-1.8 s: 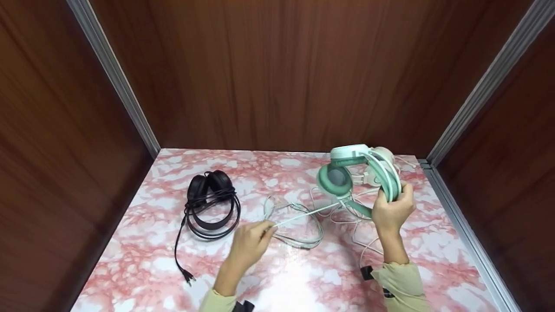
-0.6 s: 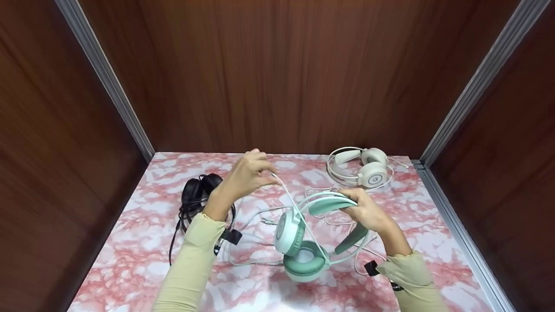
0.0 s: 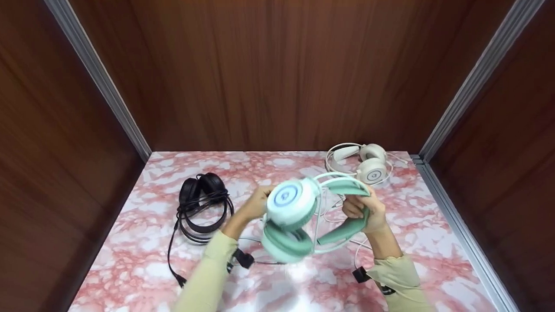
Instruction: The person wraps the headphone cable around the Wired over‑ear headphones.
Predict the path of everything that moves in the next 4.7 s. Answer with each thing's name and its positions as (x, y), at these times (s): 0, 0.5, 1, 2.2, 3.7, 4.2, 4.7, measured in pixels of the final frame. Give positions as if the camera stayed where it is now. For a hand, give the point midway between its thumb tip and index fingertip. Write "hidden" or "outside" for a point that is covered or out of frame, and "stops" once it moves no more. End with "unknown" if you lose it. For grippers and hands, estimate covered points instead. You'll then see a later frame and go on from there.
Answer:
mint green wired headphones: (312, 215) (324, 181) (353, 168) (365, 170) (325, 186) (345, 158) (364, 151)
left hand: (288, 191) (293, 222) (275, 241) (237, 193) (275, 192) (286, 220) (276, 233)
right hand: (358, 192) (374, 179) (399, 170) (399, 155) (374, 165) (391, 156) (406, 158)

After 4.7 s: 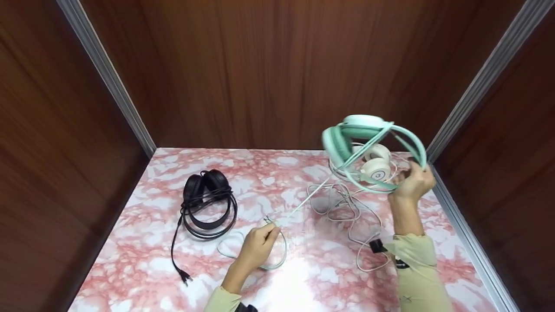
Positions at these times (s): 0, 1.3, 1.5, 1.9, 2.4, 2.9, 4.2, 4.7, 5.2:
mint green wired headphones: (369, 152) (352, 195) (346, 212) (325, 234) (326, 200) (371, 165) (362, 166) (349, 183) (321, 220)
left hand: (278, 231) (276, 186) (273, 174) (271, 173) (271, 199) (269, 223) (271, 218) (273, 201) (277, 175)
right hand: (411, 160) (380, 169) (366, 181) (351, 200) (377, 184) (415, 176) (402, 167) (384, 172) (351, 195)

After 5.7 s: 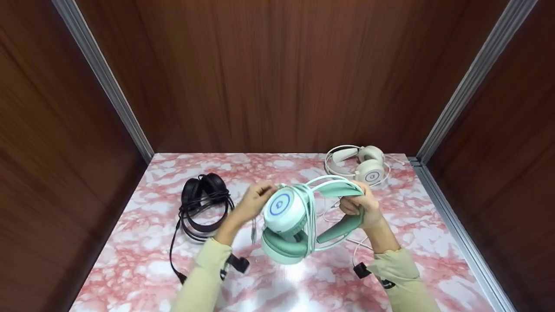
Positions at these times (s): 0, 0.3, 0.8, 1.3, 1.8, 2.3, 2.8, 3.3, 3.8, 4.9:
mint green wired headphones: (307, 218) (317, 202) (313, 194) (314, 194) (304, 206) (289, 206) (283, 196) (262, 185) (252, 182) (256, 188)
left hand: (282, 189) (284, 207) (285, 225) (289, 227) (284, 217) (272, 212) (262, 199) (245, 178) (237, 176) (241, 188)
right hand: (349, 194) (361, 189) (358, 191) (354, 193) (336, 212) (315, 221) (304, 210) (308, 227) (308, 238) (303, 246)

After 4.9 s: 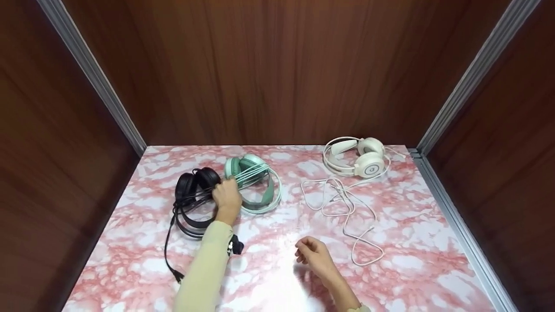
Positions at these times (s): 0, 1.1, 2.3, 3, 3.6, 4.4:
white wired headphones: (357, 157) (357, 157) (356, 159) (353, 188) (352, 190) (340, 193)
left hand: (237, 183) (281, 256) (303, 258) (313, 267) (313, 269) (306, 270)
right hand: (300, 243) (322, 235) (343, 170) (334, 201) (326, 198) (340, 168)

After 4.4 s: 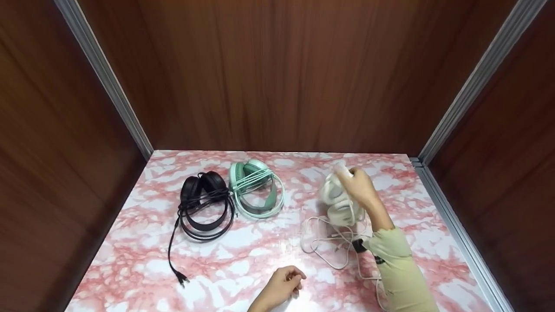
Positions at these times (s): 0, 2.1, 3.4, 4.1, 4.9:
white wired headphones: (342, 198) (312, 190) (353, 172) (348, 189) (325, 224)
left hand: (308, 274) (314, 206) (298, 231) (278, 196) (254, 155)
right hand: (342, 174) (352, 198) (384, 181) (377, 180) (352, 197)

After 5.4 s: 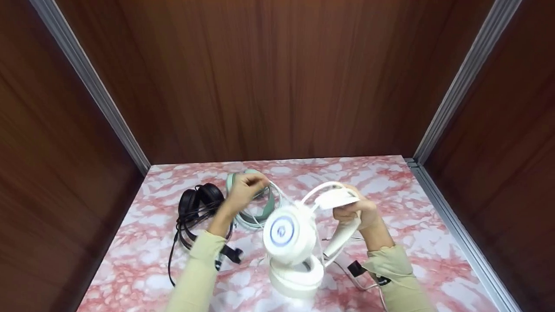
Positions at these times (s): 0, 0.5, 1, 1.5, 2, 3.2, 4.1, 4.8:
white wired headphones: (308, 236) (308, 179) (358, 158) (370, 158) (346, 168) (305, 203) (370, 164) (379, 167)
left hand: (273, 179) (295, 213) (270, 238) (262, 242) (258, 195) (276, 194) (263, 236) (245, 232)
right hand: (341, 203) (359, 182) (396, 170) (403, 171) (378, 169) (350, 189) (409, 181) (411, 179)

